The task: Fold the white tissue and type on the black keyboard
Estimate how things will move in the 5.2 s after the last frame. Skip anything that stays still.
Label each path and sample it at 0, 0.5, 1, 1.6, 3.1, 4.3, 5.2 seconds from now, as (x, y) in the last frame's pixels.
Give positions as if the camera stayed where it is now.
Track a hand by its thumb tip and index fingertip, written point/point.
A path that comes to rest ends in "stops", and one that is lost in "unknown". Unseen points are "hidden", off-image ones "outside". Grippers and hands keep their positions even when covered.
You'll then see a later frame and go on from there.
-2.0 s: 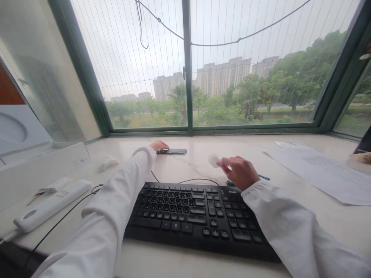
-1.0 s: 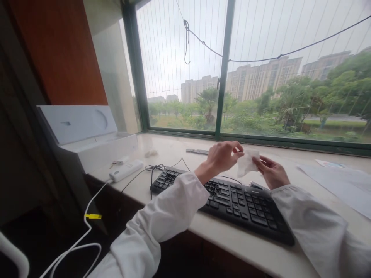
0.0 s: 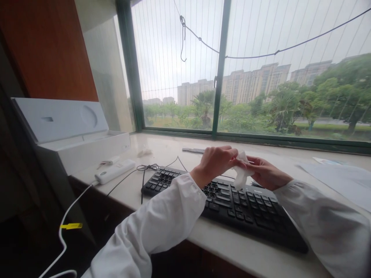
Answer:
white tissue: (242, 171) (242, 169) (243, 169) (243, 173) (231, 167) stops
black keycap: hidden hidden hidden hidden (226, 155) (178, 176) (180, 176)
left hand: (245, 161)/(233, 160) (240, 166)/(235, 161) (238, 170)/(239, 163) (240, 171)/(237, 167) (227, 159)/(228, 154) (179, 179)/(180, 175) (178, 176)/(179, 179)
right hand: (241, 163)/(233, 160) (239, 164)/(234, 161) (242, 165)/(237, 161) (239, 167)/(234, 162) (240, 168)/(237, 167) (245, 170)/(239, 169) (244, 170)/(239, 169)

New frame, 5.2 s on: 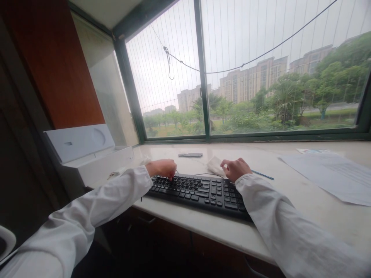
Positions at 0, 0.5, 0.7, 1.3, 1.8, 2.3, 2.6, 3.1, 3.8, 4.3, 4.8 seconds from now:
left hand: (170, 178)/(171, 180) (172, 181)/(172, 177) (172, 180)/(173, 176) (173, 180)/(173, 177) (171, 181)/(172, 178) (171, 179)/(172, 177) (171, 178)/(172, 177) (172, 179)/(173, 178) (171, 179)/(176, 171) (173, 180)/(174, 177) (172, 180)/(174, 177)

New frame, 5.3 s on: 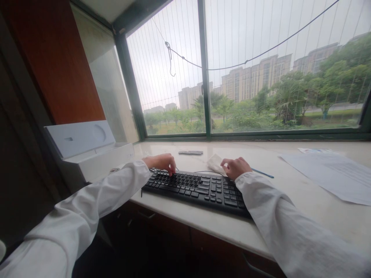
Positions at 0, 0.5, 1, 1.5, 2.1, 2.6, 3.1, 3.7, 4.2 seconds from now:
left hand: (171, 175)/(174, 174) (172, 175)/(174, 176) (166, 179)/(173, 175) (167, 175)/(171, 176) (168, 172)/(173, 176) (168, 173)/(173, 176) (171, 174)/(171, 177) (161, 164)/(168, 163) (181, 150)/(181, 151)

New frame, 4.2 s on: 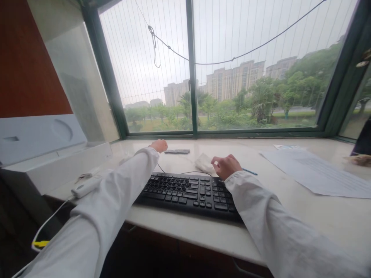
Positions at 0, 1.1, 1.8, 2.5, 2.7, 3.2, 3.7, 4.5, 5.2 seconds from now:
white tissue: (205, 163) (205, 163) (205, 165) (207, 155) (206, 159) (207, 161) (209, 162) (212, 156) (206, 163)
black keycap: hidden hidden hidden (202, 150) (203, 152) (205, 157) (206, 159) (206, 155) hidden
left hand: (166, 150)/(167, 150) (177, 143)/(174, 144) (195, 150)/(200, 151) (197, 153)/(202, 151) (202, 156)/(205, 154) (205, 157)/(205, 154) (206, 157)/(204, 157) (206, 158)/(205, 155) (206, 160)/(206, 159)
right hand: (215, 164)/(212, 164) (215, 162)/(213, 163) (210, 170)/(211, 167) (207, 152)/(209, 155) (204, 153)/(206, 155) (207, 156)/(204, 152) (206, 155)/(210, 152) (211, 150)/(213, 148) (204, 159)/(203, 156)

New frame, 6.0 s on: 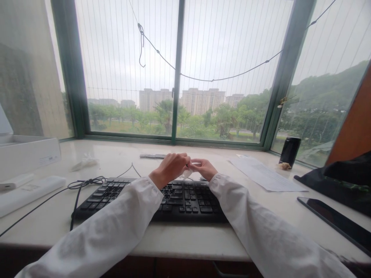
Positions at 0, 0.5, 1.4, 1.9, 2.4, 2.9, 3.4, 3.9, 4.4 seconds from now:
white tissue: (188, 170) (196, 168) (188, 165) stops
black keycap: hidden (187, 159) (182, 169) (157, 164) (137, 183) (140, 184) stops
left hand: (189, 167)/(188, 165) (189, 163)/(185, 157) (184, 173)/(180, 168) (158, 168)/(155, 164) (134, 185)/(137, 182) (136, 189)/(138, 184) (135, 186)/(138, 184) (135, 186)/(138, 185) (137, 188)/(138, 181)
right hand: (187, 165)/(185, 163) (194, 159)/(195, 157) (183, 170)/(182, 170) (159, 165)/(157, 164) (141, 183)/(140, 184) (140, 183)/(142, 183) (139, 185)/(141, 184) stops

